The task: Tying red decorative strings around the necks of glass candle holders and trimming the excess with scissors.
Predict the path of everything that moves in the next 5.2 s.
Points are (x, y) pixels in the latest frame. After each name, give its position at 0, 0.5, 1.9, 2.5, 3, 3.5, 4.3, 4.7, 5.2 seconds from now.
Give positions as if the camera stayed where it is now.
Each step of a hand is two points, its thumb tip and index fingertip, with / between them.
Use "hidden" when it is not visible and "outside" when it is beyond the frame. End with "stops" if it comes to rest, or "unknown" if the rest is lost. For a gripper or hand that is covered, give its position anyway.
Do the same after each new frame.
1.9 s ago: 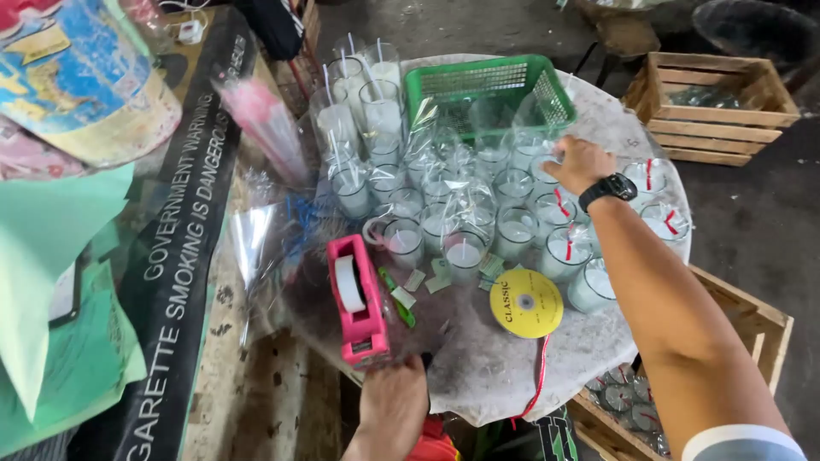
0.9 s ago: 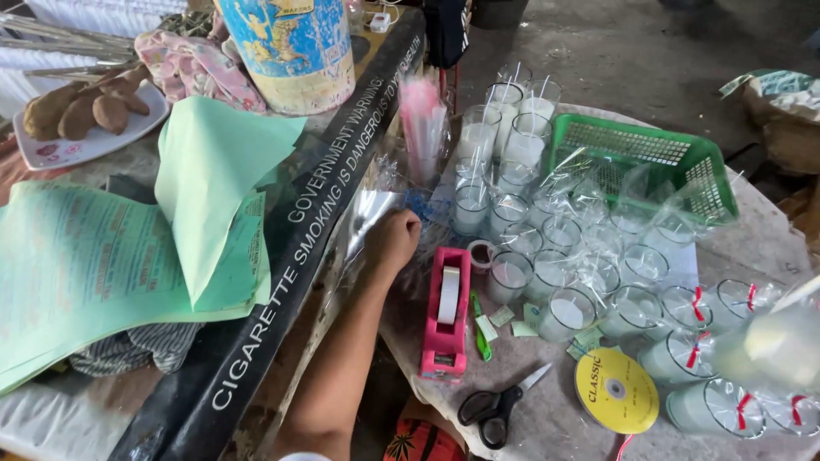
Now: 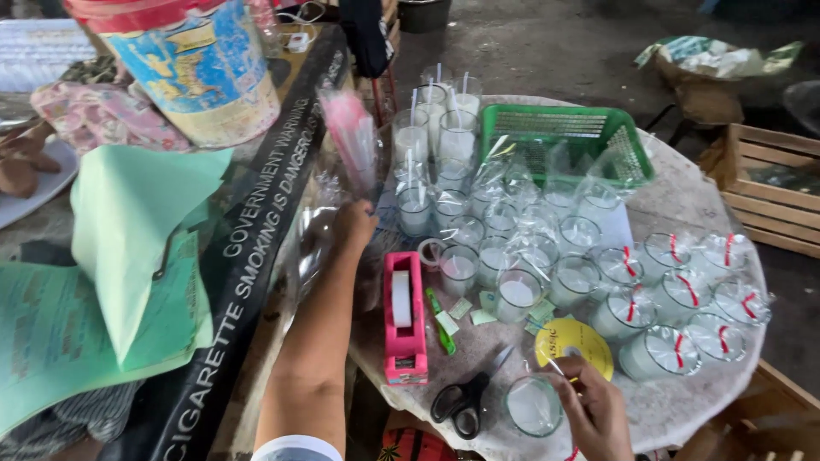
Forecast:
left hand: (374, 218)/(371, 215) (372, 147)/(363, 160) (478, 363)/(494, 356) (509, 369)/(510, 363) (533, 403)/(522, 387) (470, 345)/(486, 363) (517, 430)/(518, 371) (527, 414)/(520, 374) (522, 389)/(512, 395)
right hand: (555, 378)/(541, 374) (562, 380)/(549, 369) (561, 386)/(547, 356) (567, 397)/(570, 400) (564, 401)/(558, 366) (664, 406)/(646, 376) (535, 439)/(542, 360) (539, 394)/(542, 389) (546, 410)/(540, 394)

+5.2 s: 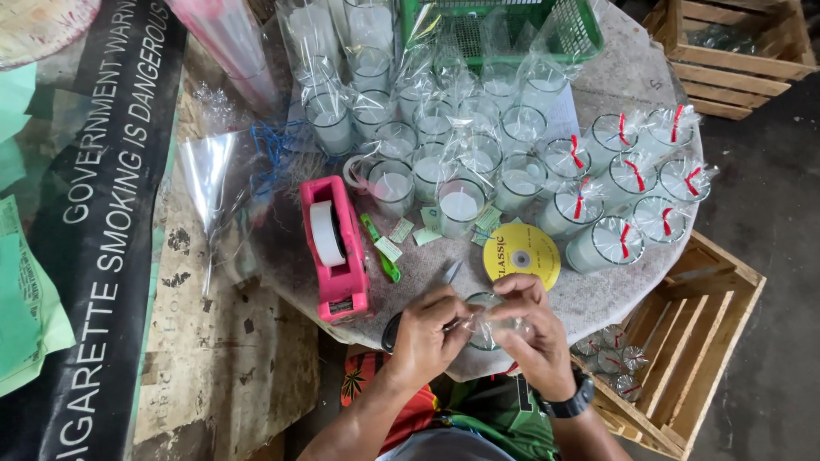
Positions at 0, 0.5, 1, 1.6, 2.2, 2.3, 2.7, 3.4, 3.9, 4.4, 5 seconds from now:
glass candle in clear cellophane: (483, 321) (490, 322) (492, 321) (496, 319) (495, 322) (493, 321) (494, 322) (495, 322) (493, 325) (490, 322) (491, 356)
left hand: (473, 312)/(463, 320) (479, 314)/(477, 315) (485, 313)/(478, 314) (484, 312)/(480, 312) (479, 314)/(480, 314) (483, 314)/(480, 313) (474, 320)/(479, 314) (479, 325)/(489, 315) (486, 317)/(483, 315) (454, 305)/(465, 316) (471, 334)/(462, 328)
right hand: (500, 330)/(492, 316) (535, 314)/(516, 302) (522, 338)/(505, 297) (525, 317)/(513, 296) (504, 324)/(496, 298) (506, 324)/(502, 309) (505, 323)/(504, 315) (502, 326)/(498, 299) (493, 326)/(494, 309) (500, 320)/(492, 316) (492, 348)/(489, 341)

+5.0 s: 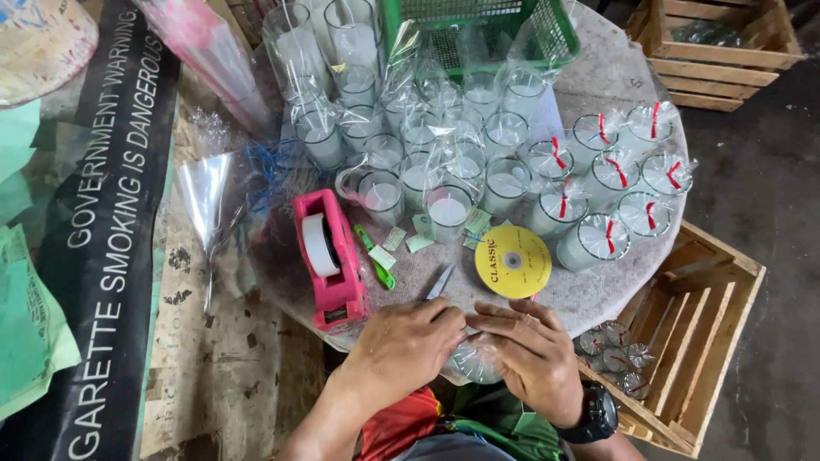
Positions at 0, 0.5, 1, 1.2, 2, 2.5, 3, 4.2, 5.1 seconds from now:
glass candle in clear cellophane: (478, 356) (477, 353) (490, 336) (489, 323) (490, 324) (492, 276) (489, 315) (483, 312) (476, 303)
left hand: (459, 336)/(450, 331) (456, 297)/(446, 307) (480, 302)/(464, 303) (463, 298)/(456, 304) (488, 273)/(482, 283) (511, 331)/(515, 318) (466, 329)/(470, 329) (470, 367)/(471, 378) (461, 323)/(479, 328)
right hand: (479, 348)/(476, 342) (478, 348)/(476, 336) (505, 326)/(497, 327) (536, 300)/(539, 321) (538, 287)/(524, 304) (535, 272)/(522, 271) (500, 306)/(495, 312) (496, 296)/(493, 295) (486, 313)/(482, 309)

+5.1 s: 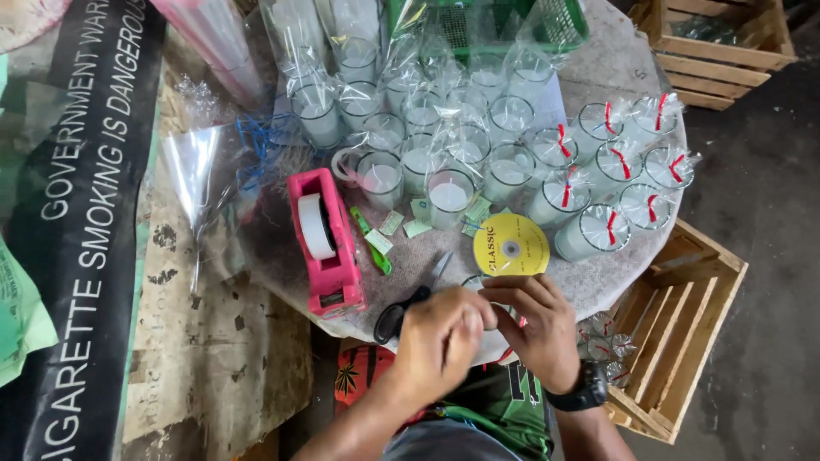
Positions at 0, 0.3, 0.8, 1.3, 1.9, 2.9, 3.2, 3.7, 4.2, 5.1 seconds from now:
glass candle in clear cellophane: (478, 292) (483, 300) (485, 302) (485, 312) (488, 316) (483, 319) (488, 311) (481, 303) (481, 303) (488, 311)
left hand: (470, 312)/(486, 318) (459, 280)/(450, 280) (492, 317)/(495, 319) (502, 284)/(493, 279) (498, 298)/(490, 306) (497, 292)/(488, 300) (497, 293)/(483, 299) (475, 283)/(462, 276) (444, 257)/(437, 227) (493, 279)/(494, 282)
right hand: (489, 302)/(485, 299) (495, 292)/(490, 289) (496, 287)/(489, 288) (505, 301)/(501, 295) (505, 304)/(503, 291) (552, 344)/(505, 320) (545, 333)/(522, 322) (559, 345)/(538, 357) (634, 400)/(593, 377) (508, 350)/(496, 333)

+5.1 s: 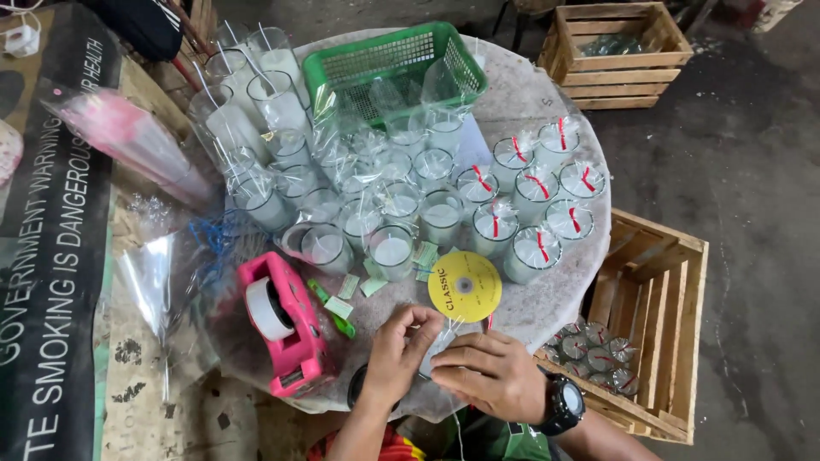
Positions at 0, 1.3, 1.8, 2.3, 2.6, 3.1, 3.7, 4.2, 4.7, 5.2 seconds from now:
black-handled scissors: (359, 384) (359, 384) (359, 384) (359, 384) (359, 384) (359, 384) (357, 393) (376, 452) (407, 422) (364, 362)
left hand: (432, 321)/(437, 323) (439, 331)/(430, 335) (435, 331)/(428, 344) (439, 337)/(429, 343) (420, 331)/(398, 330) (405, 306)/(381, 315) (374, 384)/(371, 356) outside outside/(451, 427) (381, 394)/(366, 348)
right hand: (445, 388)/(434, 374) (450, 332)/(448, 333) (440, 352)/(448, 341) (446, 348)/(444, 346) (476, 364)/(478, 374) (466, 371)/(474, 388) (424, 357)/(417, 345) (449, 341)/(445, 341) (481, 351)/(467, 361) (446, 388)/(447, 315)

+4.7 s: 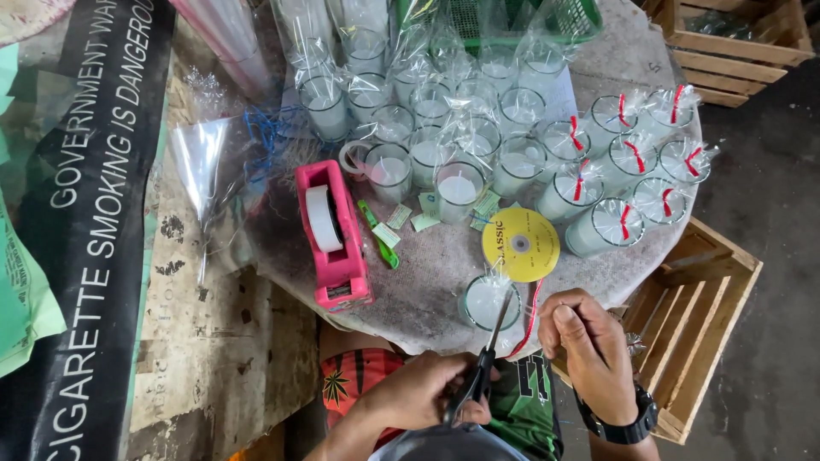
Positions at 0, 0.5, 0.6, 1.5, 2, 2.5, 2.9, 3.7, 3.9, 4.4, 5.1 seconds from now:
glass candle in clear cellophane: (491, 302) (491, 302) (493, 303) (494, 285) (494, 285) (494, 285) (494, 285) (498, 287) (503, 287) (499, 295) (504, 310)
black-handled scissors: (482, 365) (433, 296) (435, 293) (475, 280) stops
red ribbon: (529, 323) (529, 323) (529, 323) (529, 323) (529, 324) (534, 332) (488, 299) (512, 309) (511, 305) (492, 288) (503, 299)
left hand: (485, 412)/(494, 378) (425, 330)/(418, 283) (418, 323)/(419, 272) (491, 318)/(493, 291) (535, 389)/(526, 362) (582, 453)/(592, 404) (501, 308)/(489, 309) (502, 306)/(506, 302) (508, 303)/(504, 306) (497, 306)/(488, 304) (506, 286)/(500, 282)
right hand: (560, 313)/(539, 320) (503, 340)/(515, 270) (492, 342)/(507, 269) (518, 317)/(545, 262) (483, 373)/(493, 358) (548, 431)/(540, 435) (531, 294)/(518, 283) (519, 313)/(522, 313) (520, 305)/(526, 292) (514, 293)/(509, 286) (519, 292)/(517, 290)

